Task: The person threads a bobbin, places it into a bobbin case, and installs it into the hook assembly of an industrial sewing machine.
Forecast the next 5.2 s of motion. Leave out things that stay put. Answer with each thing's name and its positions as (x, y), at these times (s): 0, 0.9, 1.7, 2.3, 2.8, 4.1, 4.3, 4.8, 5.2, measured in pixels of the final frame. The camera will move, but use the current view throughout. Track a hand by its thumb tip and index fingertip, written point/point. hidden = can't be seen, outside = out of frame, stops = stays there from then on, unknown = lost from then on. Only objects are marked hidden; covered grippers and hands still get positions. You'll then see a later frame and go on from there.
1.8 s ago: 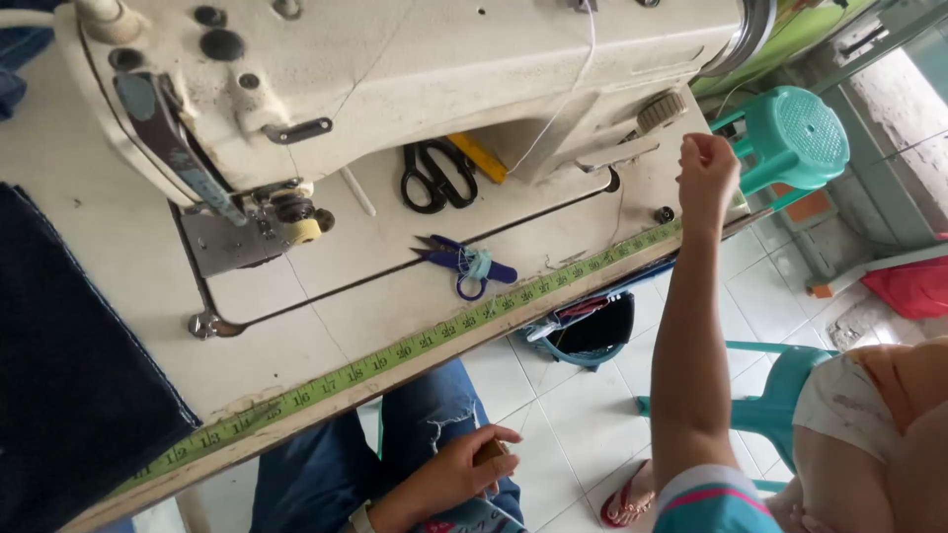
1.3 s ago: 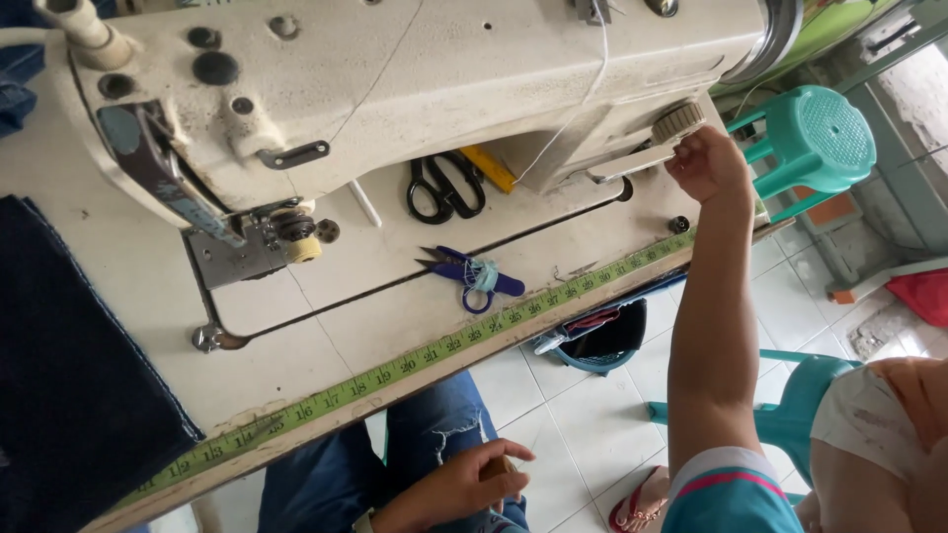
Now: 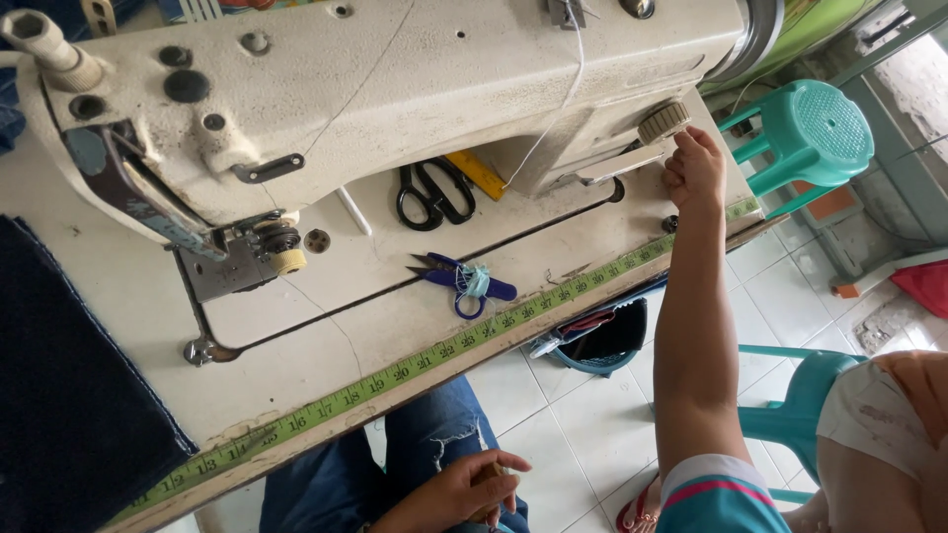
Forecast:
golden-brown thread spool: (489, 477) (474, 477) (476, 468) (477, 466) (477, 468) (477, 467) (477, 468) (469, 473) (450, 452)
left hand: (514, 475)/(530, 472) (500, 468)/(515, 464) (501, 463)/(515, 457) (503, 461)/(515, 453) (503, 463)/(515, 454) (502, 464)/(515, 452) (500, 463)/(514, 453) (496, 468)/(509, 453) (471, 451)/(484, 424)
right hand: (679, 131)/(684, 135) (673, 136)/(677, 141) (675, 134)/(675, 135) (674, 132)/(675, 135) (676, 133)/(675, 134) (676, 131)/(676, 135) (676, 131)/(677, 134) (687, 129)/(686, 142) (681, 116)/(681, 104)

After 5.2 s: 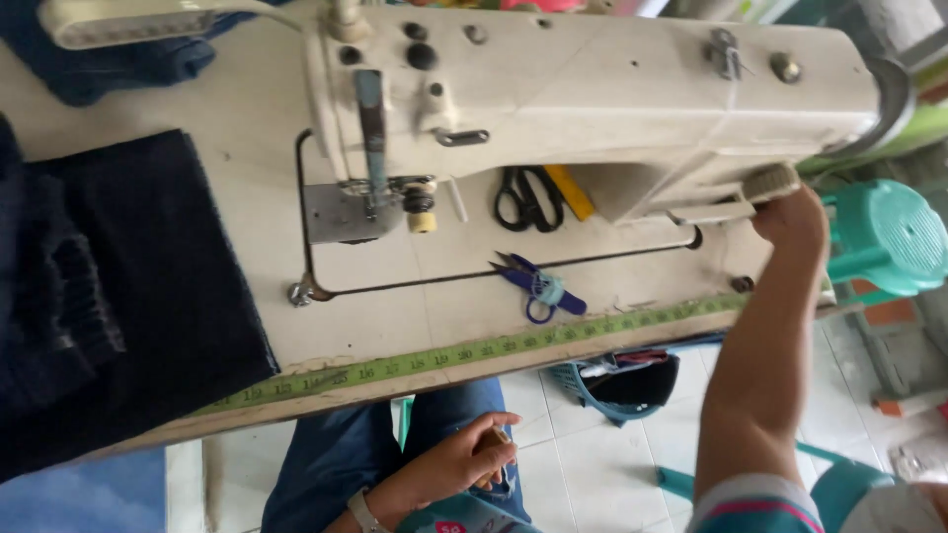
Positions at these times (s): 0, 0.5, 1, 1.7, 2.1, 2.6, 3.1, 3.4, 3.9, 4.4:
golden-brown thread spool: (490, 446) (503, 458) (474, 379) (417, 314) (389, 283) (401, 267) (404, 271) stops
small metal bobbin with golden thread: hidden hidden hidden hidden hidden (446, 355) (430, 347) (401, 336) (373, 328) (342, 330)
blue thread snips: (541, 287) (541, 287) (541, 287) (541, 287) (541, 287) (541, 287) (541, 287) (541, 287) (457, 370) (526, 300)
left hand: (514, 448)/(524, 429) (521, 464)/(541, 441) (494, 386)/(515, 339) (313, 435)/(327, 447) (413, 294)/(404, 257) (397, 296)/(379, 240) (378, 307)/(384, 270) (406, 351)/(401, 314) (377, 337)/(376, 321) (337, 343)/(344, 317)
right hand: (764, 192)/(767, 181) (813, 176)/(810, 196) (897, 220)/(900, 232) (830, 208)/(822, 216) (704, 420)/(685, 414) (426, 369)/(434, 341) (407, 360)/(416, 329) (417, 362)/(433, 312) (439, 378)/(451, 329) (502, 315)/(525, 282)

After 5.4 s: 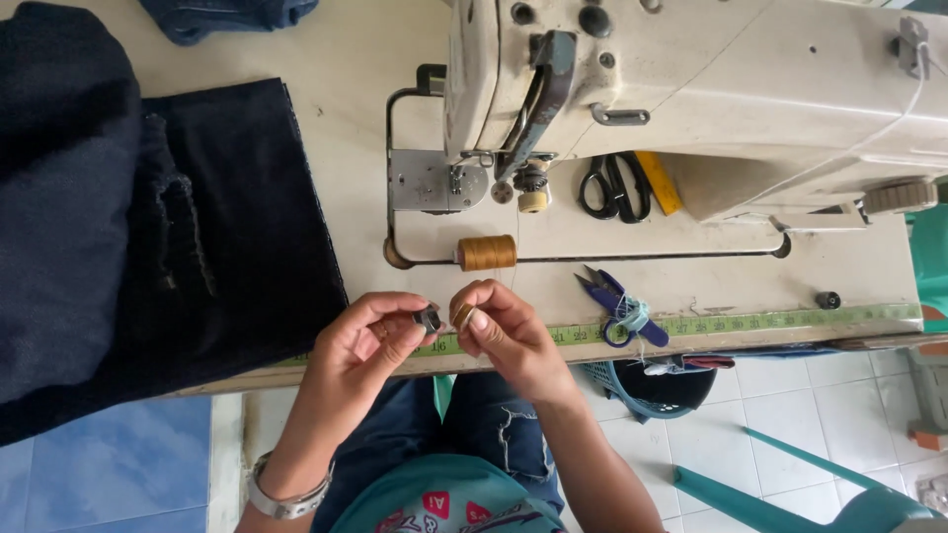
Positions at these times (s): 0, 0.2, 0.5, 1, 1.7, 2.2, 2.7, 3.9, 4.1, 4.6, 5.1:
small metal bobbin with golden thread: (464, 315) (453, 331) hidden hidden hidden hidden hidden hidden hidden hidden hidden
silver metal bobbin case: (427, 318) (438, 329) (435, 345) (426, 351) (429, 337) (442, 350) (440, 358) (464, 384) (465, 381) (468, 382) (445, 372)
left hand: (419, 336)/(428, 306) (431, 345)/(446, 303) (430, 353)/(443, 329) (428, 368)/(429, 345) (420, 335)/(441, 320) (436, 360)/(458, 322) (444, 370)/(456, 343) (467, 394)/(475, 377) (457, 387)/(474, 372) (462, 387)/(470, 368) (439, 380)/(453, 353)
right hand: (472, 317)/(460, 317) (467, 332)/(459, 327) (473, 326)/(468, 321) (459, 349)/(459, 359) (447, 362)/(449, 367) (480, 345)/(483, 362) (471, 384)/(466, 395) (499, 417)/(498, 432) (499, 412)/(495, 425) (498, 422)/(494, 434) (472, 386)/(470, 379)

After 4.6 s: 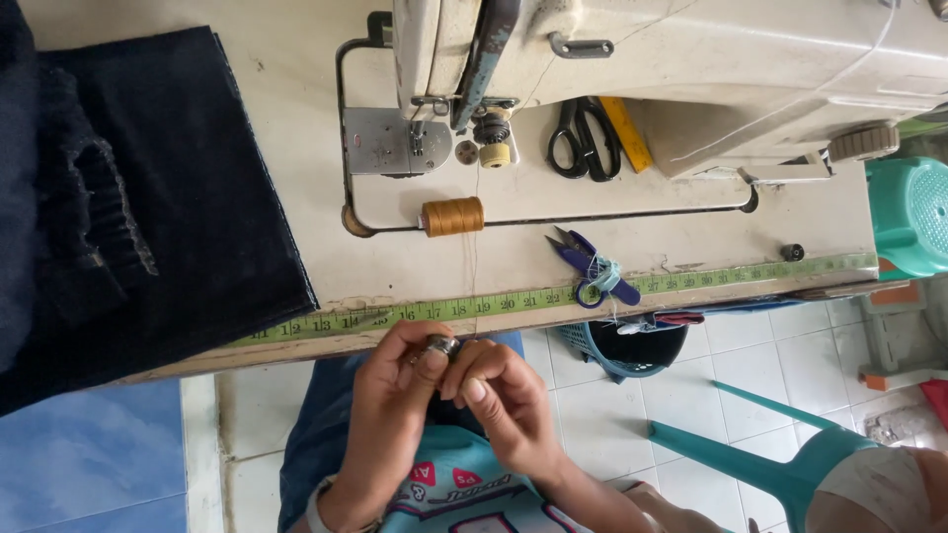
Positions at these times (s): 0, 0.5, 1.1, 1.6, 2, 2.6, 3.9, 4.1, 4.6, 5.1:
small metal bobbin with golden thread: hidden hidden hidden hidden hidden (400, 259) (372, 263) (365, 258) (353, 260) (402, 296)
silver metal bobbin case: (441, 346) (416, 337) (421, 327) (414, 331) (394, 295) (389, 258) (320, 285) (314, 283) (309, 279) (344, 311)
left hand: (435, 351)/(443, 332) (409, 345)/(423, 317) (415, 337)/(431, 300) (401, 339)/(427, 306) (389, 309)/(401, 270) (375, 263)/(400, 226) (370, 281)/(369, 260) (366, 277)/(362, 254) (342, 275)/(353, 254) (387, 314)/(391, 275)
right hand: (473, 383)/(469, 396) (445, 349)/(442, 341) (467, 415)/(456, 418) (525, 409)/(518, 406) (476, 306)/(455, 286) (403, 279)/(392, 245) (421, 292)/(421, 270) (437, 311)/(432, 297) (456, 321)/(452, 320) (418, 304)/(397, 274)

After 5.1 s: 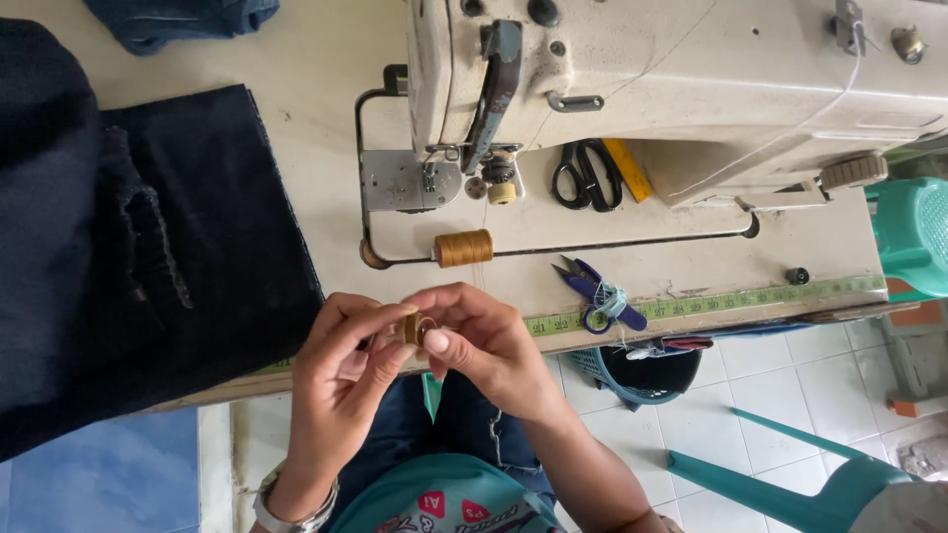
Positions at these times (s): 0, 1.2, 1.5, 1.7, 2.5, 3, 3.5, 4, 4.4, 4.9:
small metal bobbin with golden thread: (418, 329) (431, 340) (436, 342) (435, 344) (441, 339) (439, 336) (466, 311) (463, 320) (454, 332) (445, 341)
silver metal bobbin case: (364, 343) (389, 358) (392, 353) (391, 347) (388, 348) (387, 343) (384, 345) hidden hidden hidden
left hand: (404, 345)/(407, 309) (442, 344)/(446, 352) (450, 351)/(451, 355) (441, 346)/(442, 350) (425, 333)/(429, 339) (421, 333)/(425, 343) (422, 336)/(427, 319) (460, 333)/(471, 302) (449, 343)/(457, 312) (440, 357)/(440, 329)
right hand: (432, 336)/(413, 308) (446, 335)/(447, 357) (456, 334)/(446, 353) (455, 337)/(444, 345) (456, 331)/(444, 329) (440, 346)/(440, 336) (474, 316)/(465, 309) (475, 323)/(460, 323) (471, 334)/(457, 341) (456, 319)/(460, 317)

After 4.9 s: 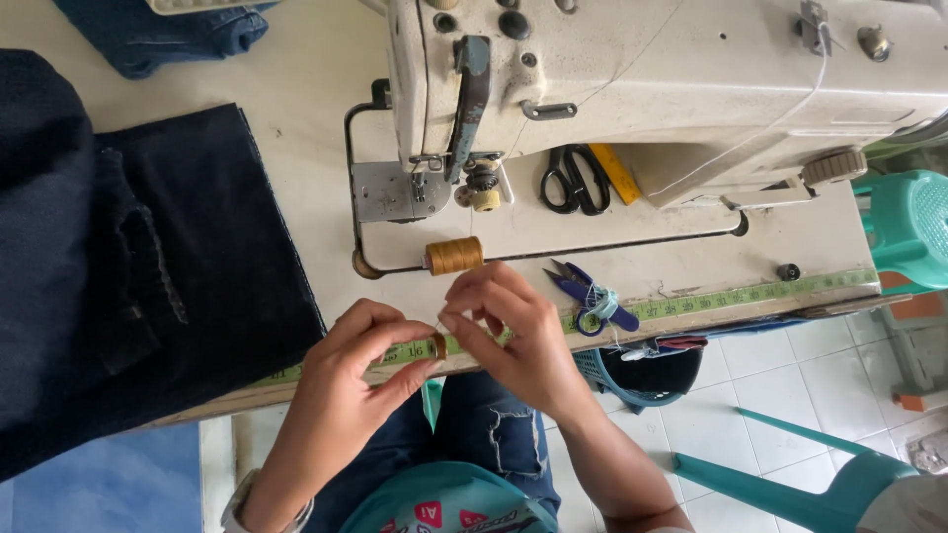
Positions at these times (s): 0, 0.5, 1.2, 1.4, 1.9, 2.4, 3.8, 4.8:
small metal bobbin with golden thread: (437, 345) (432, 351) (433, 344) (446, 332) (447, 324) (450, 348) hidden hidden
silver metal bobbin case: hidden hidden hidden hidden (416, 335) (437, 357) (414, 352) (419, 370)
left hand: (432, 361)/(432, 334) (428, 365)/(430, 338) (429, 359)/(428, 329) (433, 356)/(434, 314) (430, 355)/(422, 310) (442, 364)/(446, 320) (423, 359)/(434, 343) (420, 379)/(422, 358)
right hand: (447, 323)/(450, 321) (431, 327)/(431, 326) (462, 334)/(443, 306) (454, 340)/(446, 313) (451, 341)/(445, 313) (457, 358)/(454, 339) (468, 418)/(465, 428) (464, 392)/(469, 415)

